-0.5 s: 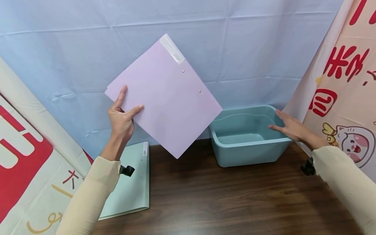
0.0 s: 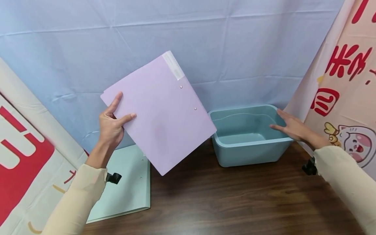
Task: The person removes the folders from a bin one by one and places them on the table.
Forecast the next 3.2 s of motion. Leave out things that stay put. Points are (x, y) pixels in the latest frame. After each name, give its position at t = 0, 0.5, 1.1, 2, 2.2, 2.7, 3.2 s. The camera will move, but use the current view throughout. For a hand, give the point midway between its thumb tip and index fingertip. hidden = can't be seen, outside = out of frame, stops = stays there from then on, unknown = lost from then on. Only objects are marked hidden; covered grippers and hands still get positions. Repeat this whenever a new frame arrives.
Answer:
lavender folder: (159, 112) (160, 127) (171, 151) (183, 163) (183, 164) (185, 167) (187, 169)
left hand: (133, 104) (136, 113) (152, 129) (167, 139) (168, 140) (170, 144) (172, 147)

